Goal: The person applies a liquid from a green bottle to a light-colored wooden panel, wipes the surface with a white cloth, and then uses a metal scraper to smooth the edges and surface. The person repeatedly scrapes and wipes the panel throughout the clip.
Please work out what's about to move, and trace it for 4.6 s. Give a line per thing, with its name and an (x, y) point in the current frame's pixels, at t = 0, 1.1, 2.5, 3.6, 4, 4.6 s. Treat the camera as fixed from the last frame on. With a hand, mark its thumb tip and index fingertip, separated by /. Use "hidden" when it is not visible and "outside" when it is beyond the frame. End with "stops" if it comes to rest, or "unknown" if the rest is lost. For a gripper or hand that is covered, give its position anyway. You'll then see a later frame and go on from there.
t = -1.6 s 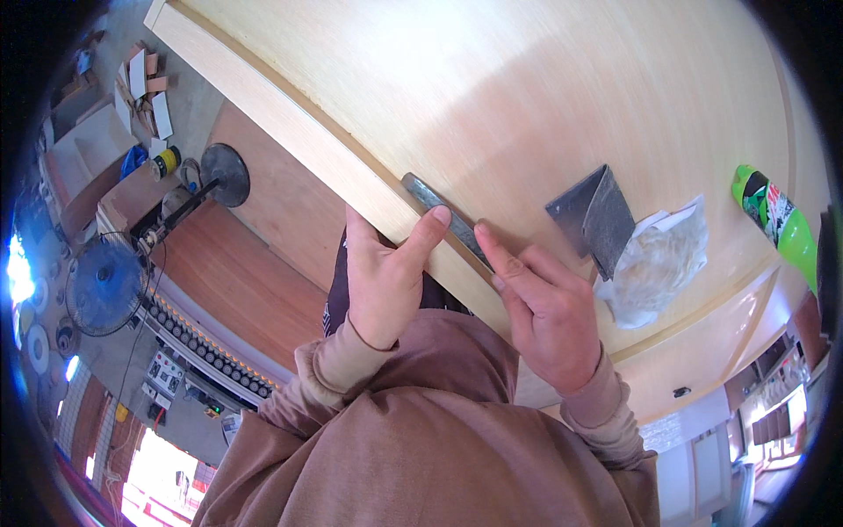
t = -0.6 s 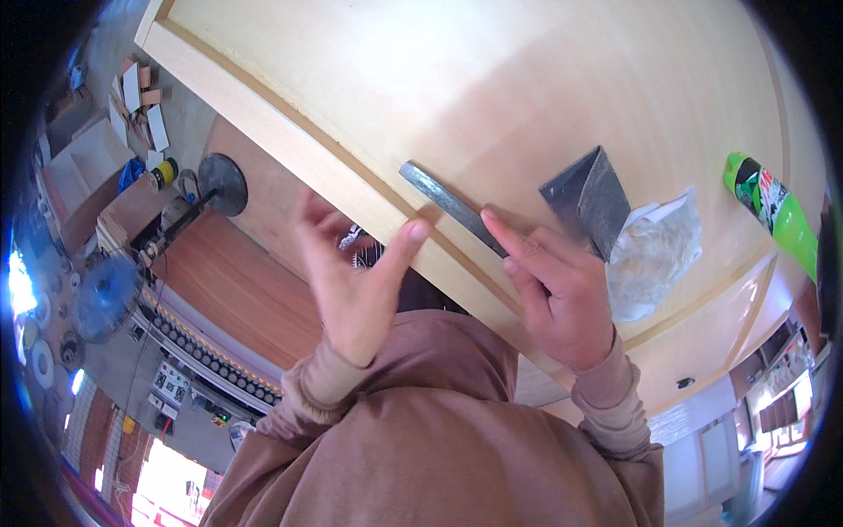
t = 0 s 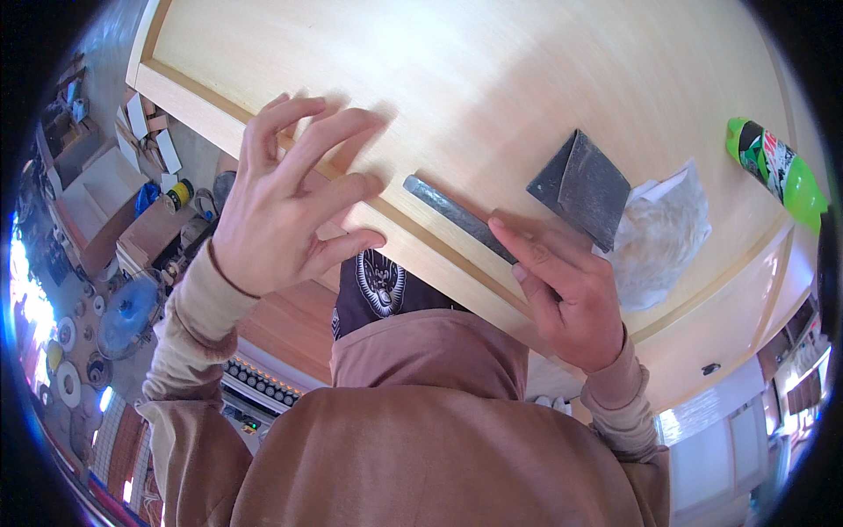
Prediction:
flat metal scraper blade: (465, 220) (536, 287) (507, 274) (520, 265) (502, 273) (483, 262)
left hand: (372, 238)/(364, 186) (255, 255)/(240, 261) (437, 280)/(406, 199) (430, 284)/(424, 233) (427, 289)/(423, 228) (421, 288)/(405, 206)
right hand: (525, 269)/(495, 219) (581, 323)/(566, 289) (558, 310)/(537, 279) (563, 305)/(548, 274) (553, 307)/(532, 277) (533, 300)/(515, 266)

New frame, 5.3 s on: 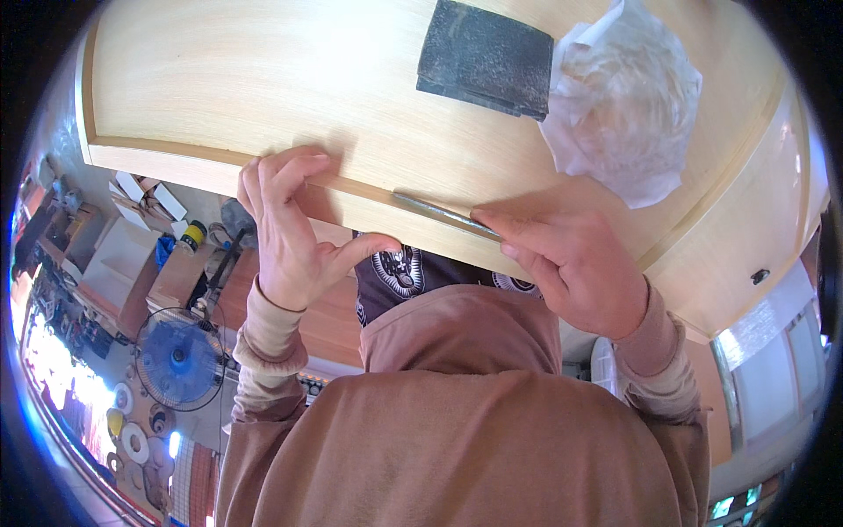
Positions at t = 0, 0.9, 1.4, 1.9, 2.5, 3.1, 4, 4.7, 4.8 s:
flat metal scraper blade: (452, 217) (480, 224) (440, 209) (389, 181) (470, 213) (465, 211) (399, 188) (466, 184) (477, 211)
left hand: (401, 253)/(321, 155) (400, 252)/(316, 176) (403, 247)/(290, 186) (403, 247)/(298, 178) (421, 231)/(324, 147) (417, 234)/(313, 149) (409, 234)/(302, 145) (379, 232)/(344, 175) (369, 219)/(315, 154)
right hand: (516, 255)/(484, 221) (548, 255)/(518, 224) (504, 239)/(468, 204) (460, 221)/(426, 187) (550, 248)/(504, 207) (543, 237)/(503, 199) (484, 219)/(445, 183) (540, 226)/(506, 183) (543, 242)/(503, 196)

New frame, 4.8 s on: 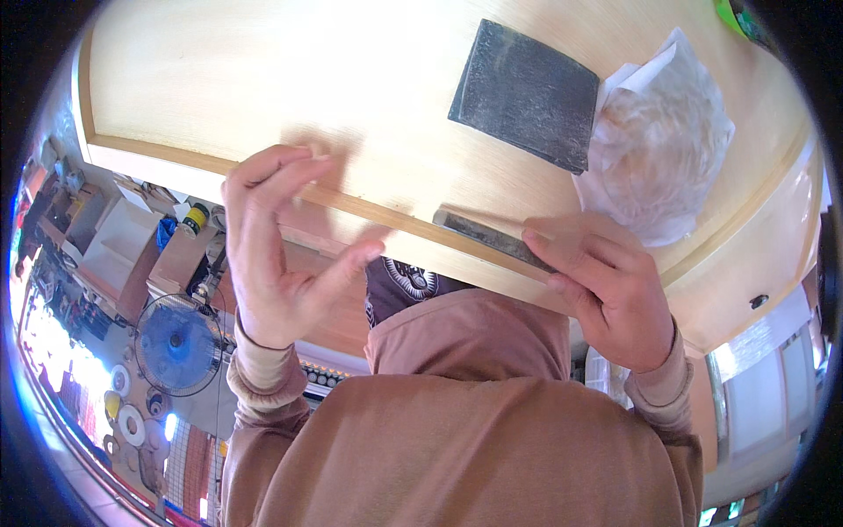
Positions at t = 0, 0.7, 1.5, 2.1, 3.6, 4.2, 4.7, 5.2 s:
flat metal scraper blade: (495, 240) (446, 236) (484, 234) (466, 219) (504, 219) (451, 240) (448, 280) (435, 326)
left hand: (386, 243)/(331, 175) (242, 173)/(200, 141) (266, 153)/(231, 143) (264, 154)/(232, 146) (319, 229)/(324, 185) (374, 236)/(353, 162) (393, 309)/(357, 245) (251, 310)/(263, 318)
right hand: (556, 274)/(523, 229) (507, 264)/(478, 235) (559, 277)/(518, 230) (536, 256)/(503, 216) (559, 265)/(547, 216) (522, 286)/(493, 245) (524, 314)/(493, 271) (505, 348)/(475, 320)

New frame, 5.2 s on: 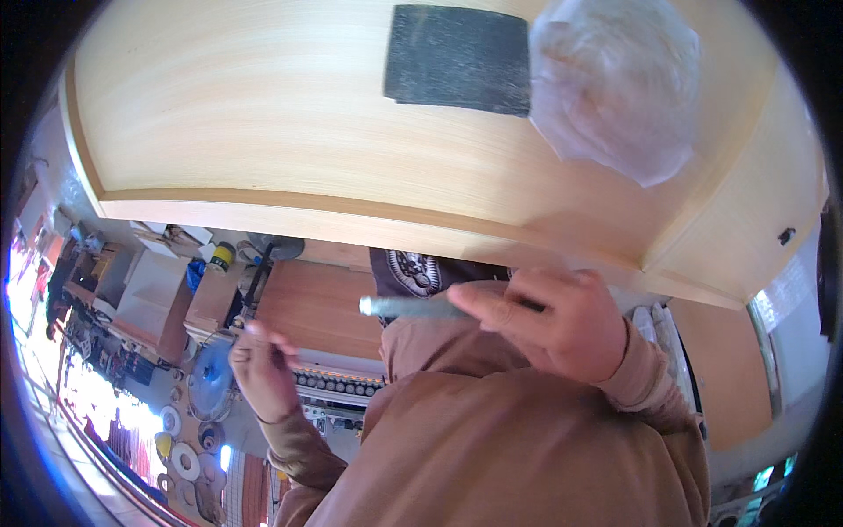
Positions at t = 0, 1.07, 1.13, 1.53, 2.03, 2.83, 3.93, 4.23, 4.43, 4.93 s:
flat metal scraper blade: (424, 307) (328, 177) (327, 177) (311, 170) (281, 168) (251, 166) (278, 171) stops
left hand: (266, 322)/(278, 327) (313, 177)/(268, 179) (317, 174)/(269, 178) (296, 169)/(255, 175) (271, 172)/(240, 178) (238, 170)/(231, 175) (266, 171)/(231, 180) (265, 173)/(231, 182) (265, 173)/(233, 185) (262, 173)/(240, 186)
right hand: (504, 320)/(460, 294) (396, 192)/(328, 170) (394, 192)/(327, 169) (371, 181)/(307, 161) (334, 176)/(273, 161) (292, 175)/(241, 160) (333, 174)/(269, 160) (325, 173)/(262, 157) (326, 171)/(264, 158) (316, 169)/(258, 158)

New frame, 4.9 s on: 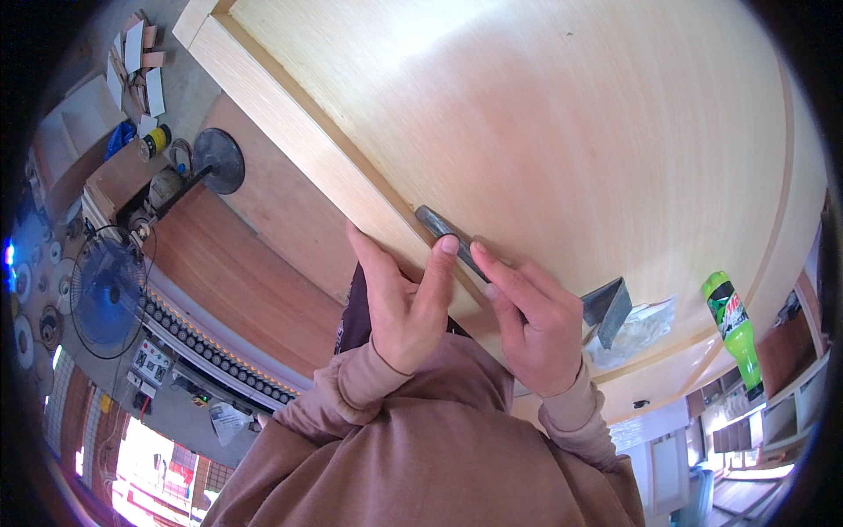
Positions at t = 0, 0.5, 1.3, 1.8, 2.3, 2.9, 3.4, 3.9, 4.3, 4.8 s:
flat metal scraper blade: (461, 246) (458, 241) (443, 223) (496, 238) (511, 267) (477, 249) (451, 236) (447, 227) (458, 223) (503, 246)
left hand: (446, 237)/(376, 195) (443, 238)/(373, 194) (450, 244)/(374, 191) (379, 220)/(345, 158) (360, 228)/(381, 182) (354, 174)/(367, 139) (355, 202)/(360, 162) (355, 149)/(349, 129) (374, 153)/(396, 114) (370, 235)/(406, 206)
right hand: (496, 283)/(471, 238) (493, 280)/(469, 236) (483, 267)/(459, 219) (516, 283)/(513, 240) (528, 301)/(528, 268) (514, 284)/(499, 249) (498, 286)/(477, 244) (501, 285)/(478, 237) (500, 272)/(483, 229) (530, 291)/(529, 254)

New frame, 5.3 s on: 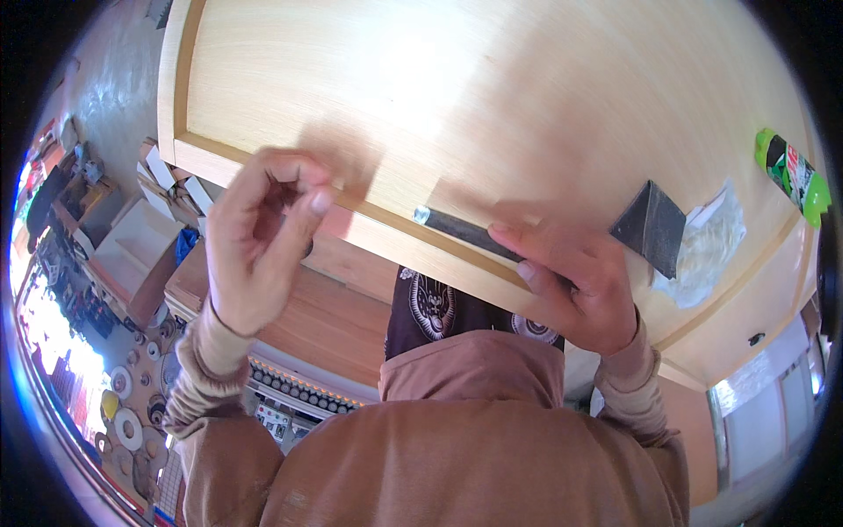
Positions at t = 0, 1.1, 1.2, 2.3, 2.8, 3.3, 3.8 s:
flat metal scraper blade: (472, 233) (519, 142) (516, 138) (512, 137) (511, 133) (514, 131) (517, 128)
left hand: (348, 208)/(328, 171) (414, 191)/(407, 135) (439, 184)/(439, 123) (485, 176)/(495, 109) (487, 176)/(495, 108) stops
right hand: (526, 262)/(496, 227) (542, 214)/(541, 149) (541, 213)/(540, 147) (530, 202)/(533, 129) stops

